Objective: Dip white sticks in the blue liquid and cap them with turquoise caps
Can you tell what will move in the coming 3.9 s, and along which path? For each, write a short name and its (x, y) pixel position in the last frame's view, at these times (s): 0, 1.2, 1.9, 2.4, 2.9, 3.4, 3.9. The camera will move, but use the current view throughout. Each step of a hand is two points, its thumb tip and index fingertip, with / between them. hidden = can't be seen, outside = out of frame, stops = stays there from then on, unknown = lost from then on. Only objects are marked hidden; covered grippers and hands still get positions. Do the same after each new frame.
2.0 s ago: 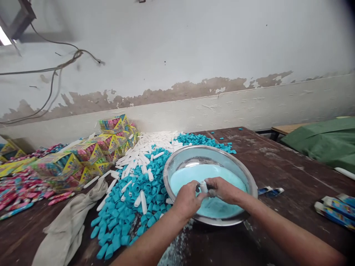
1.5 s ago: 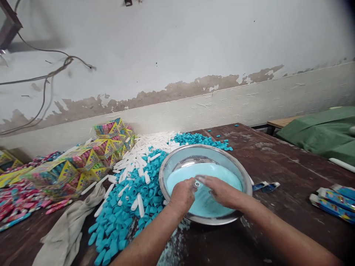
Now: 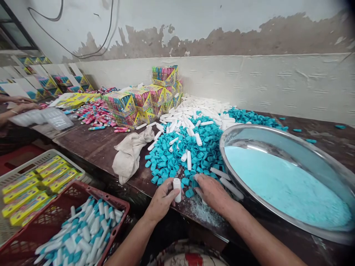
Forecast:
white plastic stick: (177, 190) (173, 191) (188, 199) (192, 204) (191, 202) (175, 191) (177, 195)
turquoise cap: hidden (191, 185) (197, 195) (200, 203) (198, 199) (183, 184) (185, 189)
left hand: (180, 188)/(182, 186) (178, 188)/(179, 190) (190, 204)/(191, 208) (200, 214)/(194, 202) (201, 213)/(195, 199) (182, 194)/(177, 196) (184, 201)/(179, 203)
right hand: (198, 189)/(195, 183) (195, 190)/(189, 190) (198, 197)/(199, 195) (206, 208)/(204, 204) (207, 206)/(202, 206) (205, 189)/(203, 191) (201, 186)/(196, 184)

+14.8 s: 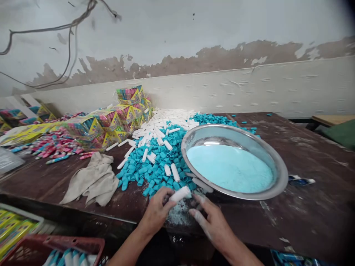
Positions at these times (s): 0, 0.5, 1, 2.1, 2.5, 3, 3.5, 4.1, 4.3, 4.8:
white plastic stick: (180, 195) (227, 189) (215, 168) (210, 168) (208, 173) (218, 164) (204, 152) (143, 191) stops
left hand: (176, 201)/(177, 199) (197, 190)/(195, 184) (197, 164)/(196, 168) (197, 164)/(196, 166) (197, 165)/(197, 167) (216, 169)/(214, 165) (207, 159)/(209, 157) (147, 193)/(149, 191) (145, 195)/(148, 192) (146, 195)/(149, 194)
right hand: (193, 210)/(190, 196) (226, 194)/(222, 184) (222, 168)/(219, 174) (215, 172)/(213, 172) (208, 173)/(208, 175) (221, 169)/(219, 167) (231, 172)/(221, 167) (174, 184)/(172, 187) (176, 184)/(173, 184) (180, 189)/(178, 191)

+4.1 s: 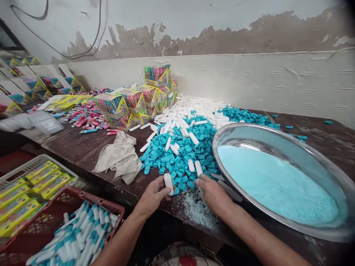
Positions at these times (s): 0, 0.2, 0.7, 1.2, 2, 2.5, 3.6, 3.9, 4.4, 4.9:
white plastic stick: (169, 184) (167, 184) (168, 187) (173, 194) (187, 210) (194, 215) (178, 198) (173, 195) stops
turquoise cap: hidden hidden hidden (194, 190) (199, 208) (204, 213) (190, 205) (186, 199) stops
left hand: (173, 188)/(174, 185) (171, 188)/(173, 185) (173, 190)/(174, 189) (176, 198)/(178, 198) (189, 216)/(190, 218) (199, 225)/(191, 214) (182, 205)/(183, 202) (177, 199)/(177, 200) stops
right hand: (200, 183)/(196, 185) (200, 183)/(196, 181) (205, 190)/(202, 191) (198, 194)/(195, 190) (201, 208)/(201, 208) (204, 216)/(207, 213) (194, 206)/(190, 202) (216, 187)/(208, 174) (213, 192)/(203, 187) (206, 181)/(206, 178)

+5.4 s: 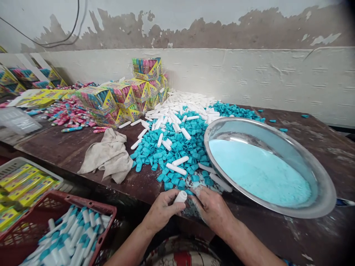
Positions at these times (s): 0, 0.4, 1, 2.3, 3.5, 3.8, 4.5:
white plastic stick: (180, 199) (169, 192) (170, 193) (160, 166) (158, 178) (163, 182) (170, 196)
turquoise cap: hidden hidden hidden hidden hidden (180, 173) (180, 188)
left hand: (186, 204)/(188, 201) (176, 196)/(177, 189) (176, 197)/(179, 187) (164, 167)/(165, 159) (163, 177)/(166, 170) (168, 182)/(171, 174) (175, 197)/(178, 188)
right hand: (193, 195)/(189, 194) (196, 178)/(193, 175) (191, 178)/(188, 174) (192, 173)/(183, 174) (179, 166)/(174, 160) (183, 176)/(174, 167) (186, 188)/(181, 187)

